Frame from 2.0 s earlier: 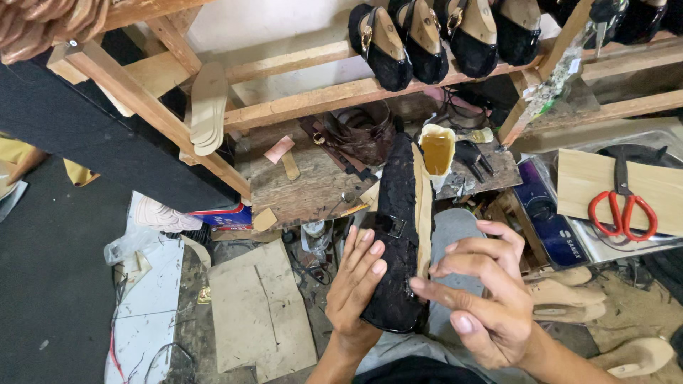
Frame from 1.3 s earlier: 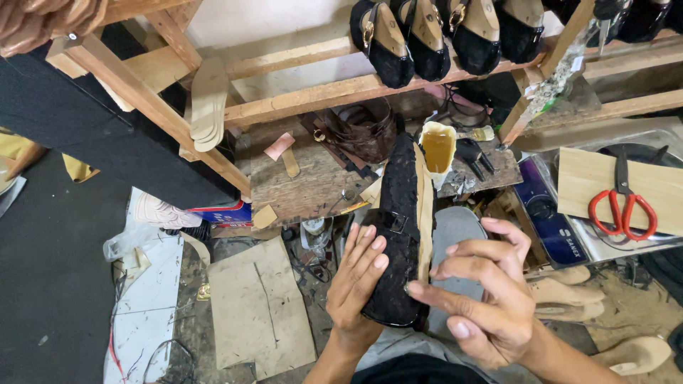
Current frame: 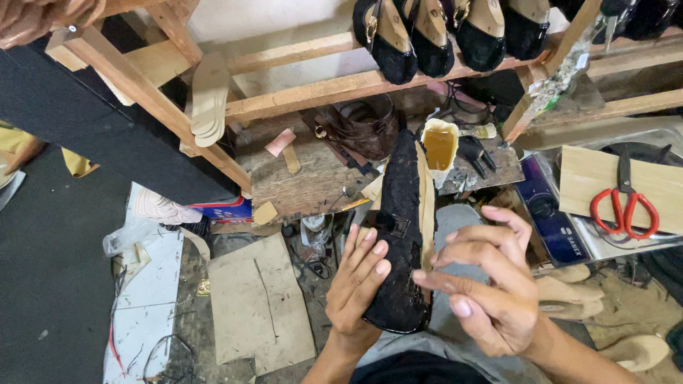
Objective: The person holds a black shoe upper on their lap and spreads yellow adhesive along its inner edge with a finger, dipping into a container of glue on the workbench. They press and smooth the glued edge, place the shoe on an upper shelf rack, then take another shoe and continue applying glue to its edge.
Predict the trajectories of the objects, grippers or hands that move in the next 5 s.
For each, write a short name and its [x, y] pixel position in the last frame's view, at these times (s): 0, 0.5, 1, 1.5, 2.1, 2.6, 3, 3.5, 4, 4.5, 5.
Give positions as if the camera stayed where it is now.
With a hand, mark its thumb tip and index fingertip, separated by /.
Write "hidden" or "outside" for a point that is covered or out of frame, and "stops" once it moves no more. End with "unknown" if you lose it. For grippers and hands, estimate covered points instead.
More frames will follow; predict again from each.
black shoe upper on a wooden last: [404, 237] [405, 239] [403, 239] [401, 240] [400, 241] [385, 238] [373, 233] [380, 225] [392, 230] [398, 234] [400, 234]
left hand: [393, 278]/[388, 261] [394, 283]/[385, 265] [396, 283]/[385, 264] [395, 284]/[384, 265] [392, 282]/[382, 263] [375, 270]/[363, 250] [363, 261]/[350, 240] [374, 254]/[365, 237] [389, 269]/[377, 249] [394, 270]/[382, 250] [394, 270]/[385, 250]
right hand: [455, 300]/[424, 275] [453, 287]/[422, 262] [448, 296]/[419, 271] [447, 297]/[417, 273] [441, 287]/[416, 263] [495, 200]/[453, 198] [452, 174]/[435, 154] [450, 270]/[419, 235] [453, 300]/[418, 260] [456, 304]/[418, 266] [449, 294]/[420, 253]

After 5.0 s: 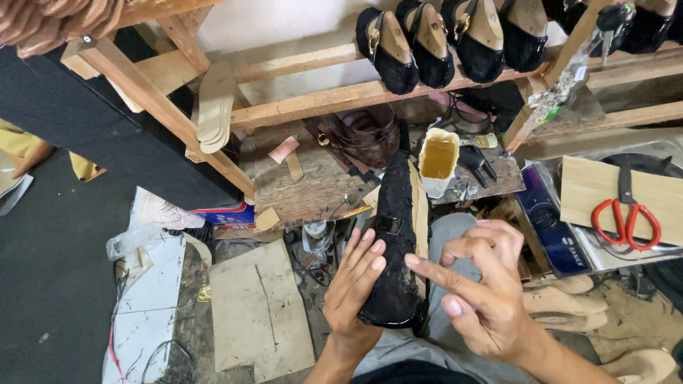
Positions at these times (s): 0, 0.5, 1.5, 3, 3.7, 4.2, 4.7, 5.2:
black shoe upper on a wooden last: [399, 241] [400, 243] [408, 255] [416, 271] [420, 285] [418, 286] [417, 286] [419, 292]
left hand: [393, 277]/[384, 257] [400, 283]/[384, 256] [406, 285]/[390, 253] [405, 294]/[400, 254] [408, 308]/[407, 257] [409, 311]/[407, 258] [404, 310]/[405, 256] [416, 321]/[416, 265]
right hand: [447, 301]/[419, 260] [447, 325]/[412, 287] [459, 327]/[420, 285] [455, 319]/[419, 286] [441, 320]/[422, 284] [444, 321]/[425, 286] [448, 316]/[427, 287] [453, 311]/[432, 283]

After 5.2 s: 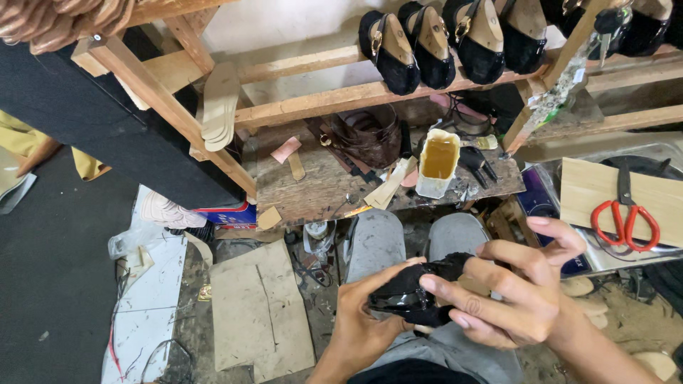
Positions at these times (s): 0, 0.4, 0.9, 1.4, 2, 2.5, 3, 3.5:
black shoe upper on a wooden last: [419, 288] [420, 289] [389, 243] [380, 238] [404, 242] [407, 254] [411, 266] [412, 278]
left hand: [416, 317]/[416, 261] [422, 316]/[420, 263] [379, 269]/[375, 234] [371, 260]/[368, 231] [397, 267]/[390, 237] [397, 277]/[393, 241] [398, 289]/[394, 245] [400, 302]/[400, 248]
right hand: [453, 306]/[433, 277] [456, 305]/[437, 277] [461, 165]/[458, 151] [433, 177]/[445, 181] [480, 291]/[428, 259] [474, 299]/[419, 266] [470, 298]/[430, 258] [474, 313]/[422, 278]

